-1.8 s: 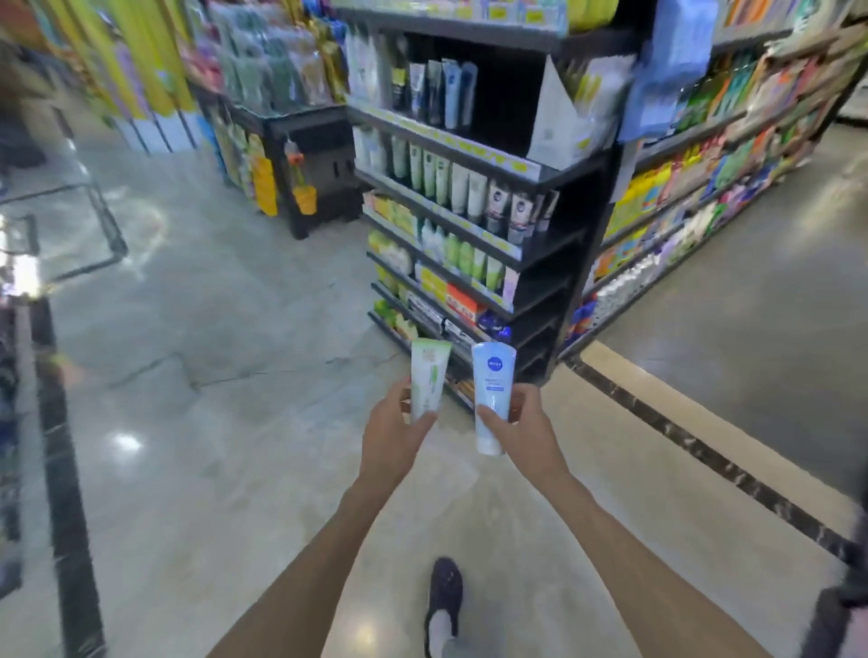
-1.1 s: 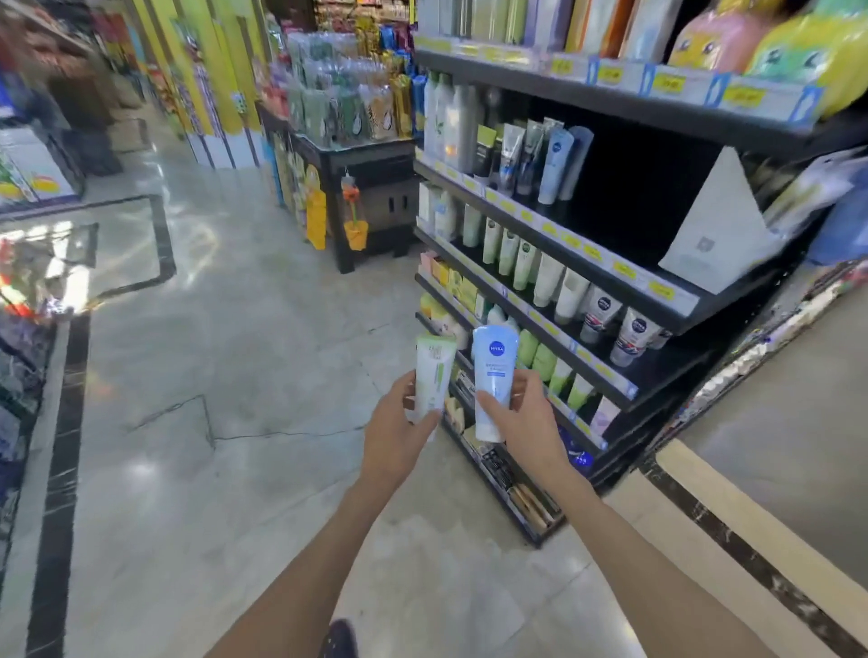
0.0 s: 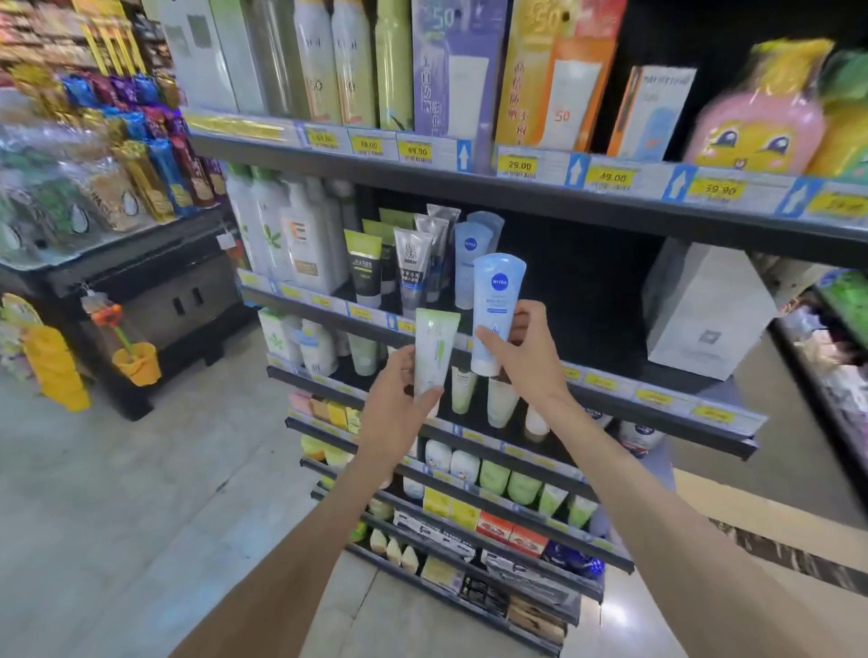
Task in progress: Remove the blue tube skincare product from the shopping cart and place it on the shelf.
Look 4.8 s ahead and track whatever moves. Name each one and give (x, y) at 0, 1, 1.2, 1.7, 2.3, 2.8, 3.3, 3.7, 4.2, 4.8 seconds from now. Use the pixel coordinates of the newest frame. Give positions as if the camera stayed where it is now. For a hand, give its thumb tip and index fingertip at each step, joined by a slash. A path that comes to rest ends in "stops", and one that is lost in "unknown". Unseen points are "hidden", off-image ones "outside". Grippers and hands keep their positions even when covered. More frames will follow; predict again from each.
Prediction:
blue Nivea tube: (494, 309) (458, 280) stops
light green tube with white cap: (433, 353) (412, 327) (415, 330) (434, 314) (525, 267) (523, 286) (521, 266) (522, 260) stops
left hand: (438, 389)/(422, 351) (421, 361)/(402, 326) (423, 364)/(406, 329) (441, 348)/(428, 312) (441, 339)/(444, 318) (436, 347)/(441, 323) (436, 348)/(440, 323) (435, 347)/(439, 324) (436, 347)/(439, 324) (465, 350)/(470, 323)
right hand: (481, 328)/(508, 311) (448, 310)/(467, 290) (450, 308)/(468, 291) (469, 301)/(475, 290) (536, 270)/(539, 265) (516, 308)/(534, 289) (518, 290)/(531, 279) (518, 282)/(530, 272) (516, 290)/(531, 278) (520, 323)/(558, 294)

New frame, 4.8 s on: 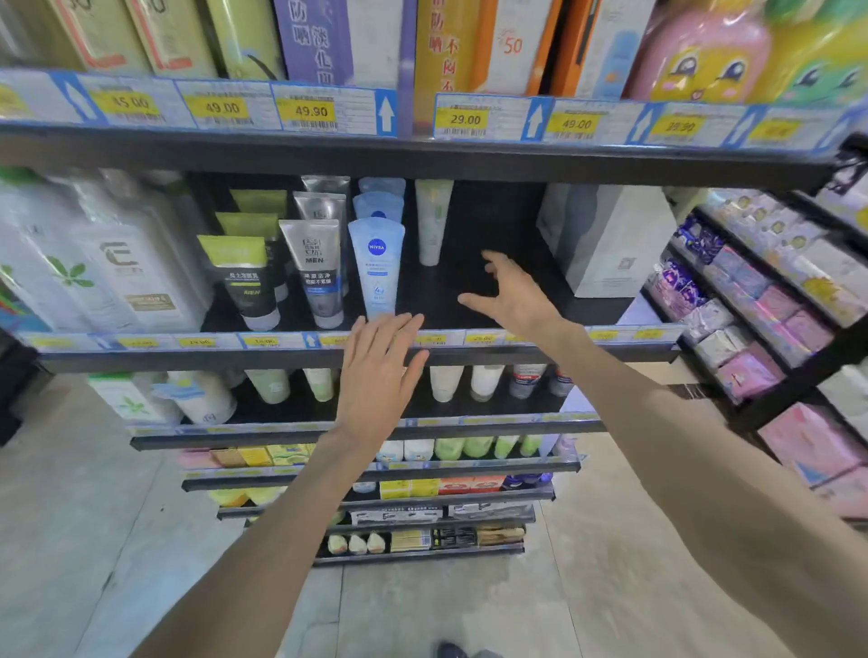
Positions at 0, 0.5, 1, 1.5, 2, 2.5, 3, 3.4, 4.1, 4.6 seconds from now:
left hand: (418, 349)/(413, 316) (568, 387)/(562, 343) outside/(857, 491) outside outside outside outside outside outside outside
right hand: (460, 297)/(485, 254) (617, 388)/(647, 332) outside outside outside outside outside outside outside outside

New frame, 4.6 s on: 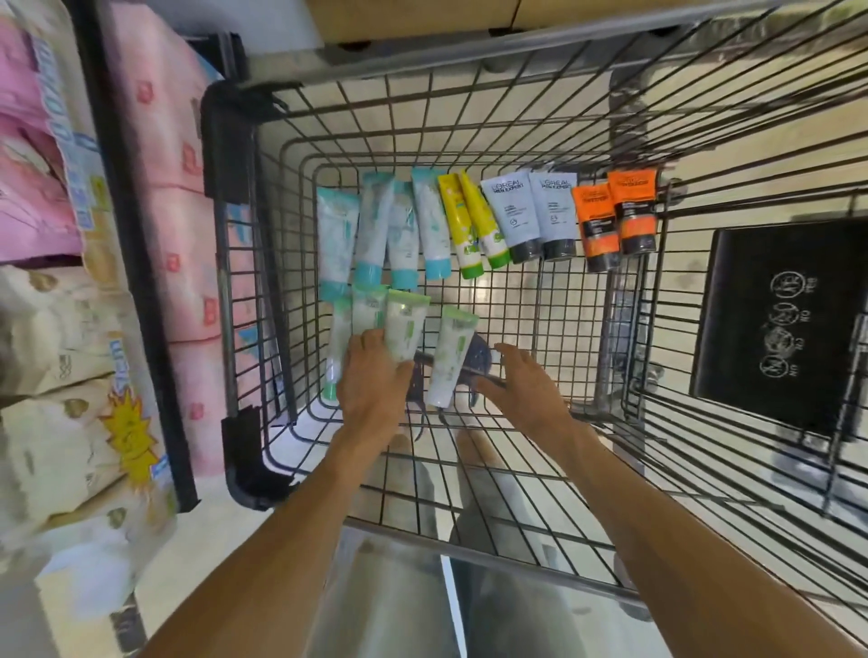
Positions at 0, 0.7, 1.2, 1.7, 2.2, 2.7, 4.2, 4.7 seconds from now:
light green tube with white cap: (450, 355) (451, 355) (483, 372) (556, 552) outside outside outside outside
light green tube with white cap: (404, 327) (357, 334) (369, 345) (346, 436) outside outside outside outside
left hand: (408, 359)/(386, 341) (372, 371)/(338, 348) (382, 395)/(343, 356) (396, 592)/(305, 549) outside outside outside outside
right hand: (474, 380)/(497, 348) (436, 372)/(454, 361) (476, 405)/(500, 386) (512, 612)/(562, 497) outside outside outside outside

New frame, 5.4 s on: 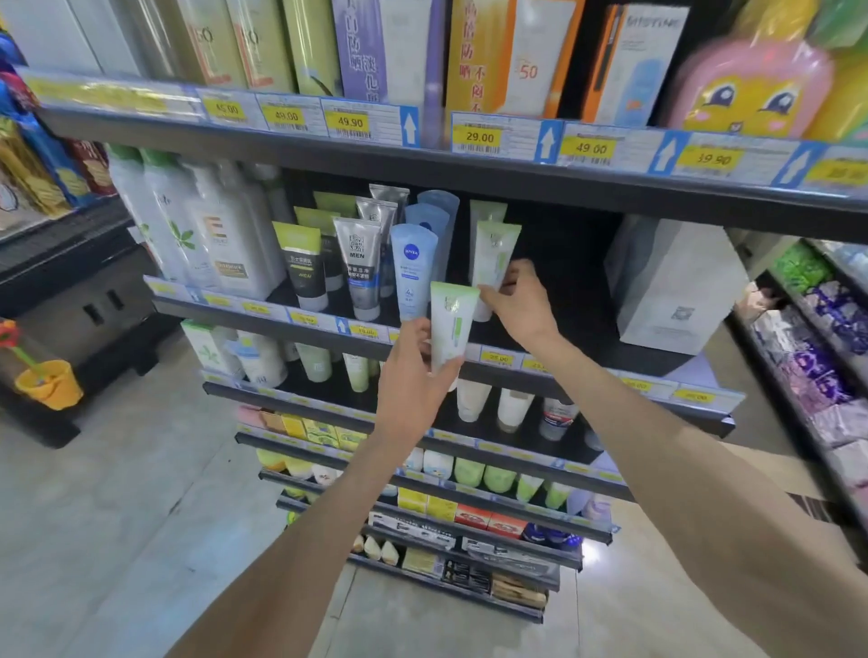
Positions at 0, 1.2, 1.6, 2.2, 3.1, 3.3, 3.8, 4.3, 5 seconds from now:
light green tube with white cap: (491, 266) (483, 240) stops
light green tube with white cap: (450, 326) (466, 310) (490, 281) (465, 287) stops
left hand: (460, 356)/(431, 325) (473, 341)/(443, 306) (461, 337)/(439, 299) (430, 357)/(422, 331) (432, 355)/(422, 332) (431, 356)/(421, 332) (430, 356)/(421, 332) (430, 359)/(422, 332) (551, 445)/(546, 394)
right hand: (479, 289)/(499, 273) (507, 285)/(499, 288) (497, 288)/(500, 275) (473, 299)/(482, 280) (478, 295)/(493, 274) (475, 289)/(486, 272) (476, 328)/(484, 296) (463, 319)/(470, 299) (609, 448)/(651, 384)

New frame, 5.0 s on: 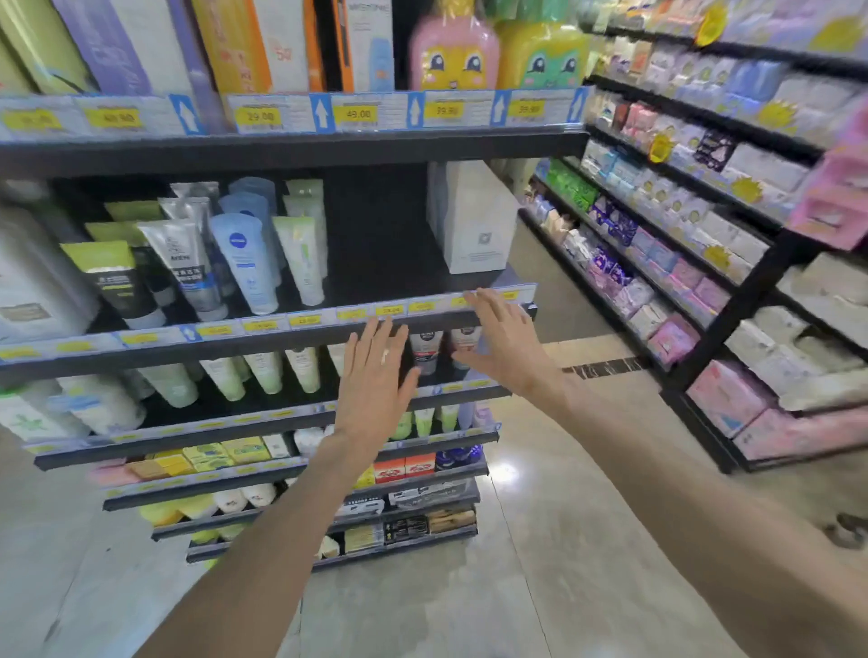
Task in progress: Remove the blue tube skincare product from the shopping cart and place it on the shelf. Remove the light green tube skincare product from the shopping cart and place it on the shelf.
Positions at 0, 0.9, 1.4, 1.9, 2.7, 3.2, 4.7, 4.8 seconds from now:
left hand: (414, 365)/(399, 328) outside outside outside outside outside outside outside
right hand: (456, 352)/(470, 294) outside outside outside outside outside outside outside

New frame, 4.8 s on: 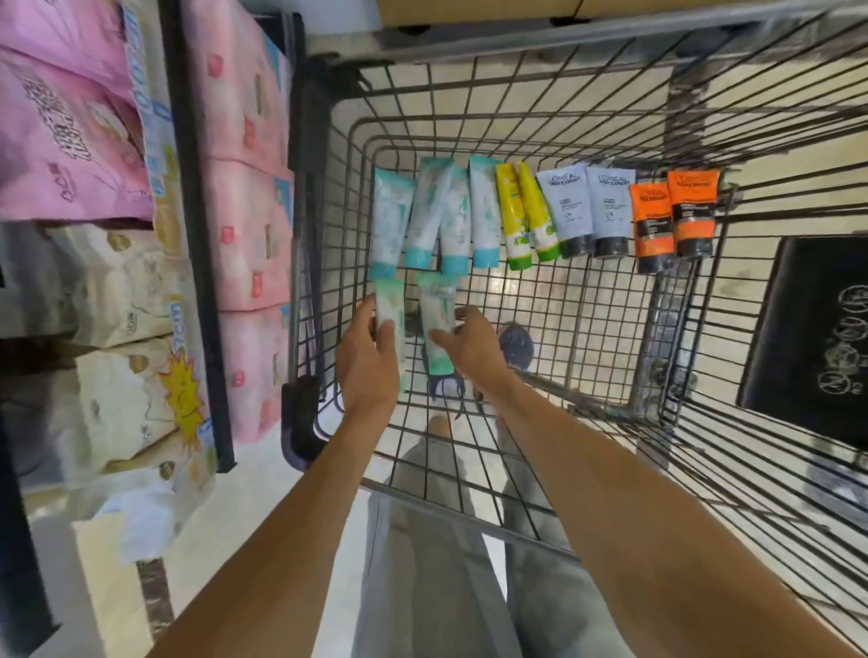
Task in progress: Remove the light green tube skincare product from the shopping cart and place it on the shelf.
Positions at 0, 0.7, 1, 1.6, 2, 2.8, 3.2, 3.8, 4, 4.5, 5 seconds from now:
mint green tube with green cap: (437, 320) (546, 345) (574, 355) outside outside outside outside outside outside outside outside
mint green tube with green cap: (391, 323) (427, 361) (423, 466) outside outside outside outside outside outside outside outside
left hand: (384, 321)/(382, 295) (419, 330)/(426, 315) (400, 411)/(416, 411) outside outside outside outside outside outside outside outside
right hand: (431, 333)/(453, 318) (543, 378)/(567, 345) (587, 437)/(615, 394) outside outside outside outside outside outside outside outside

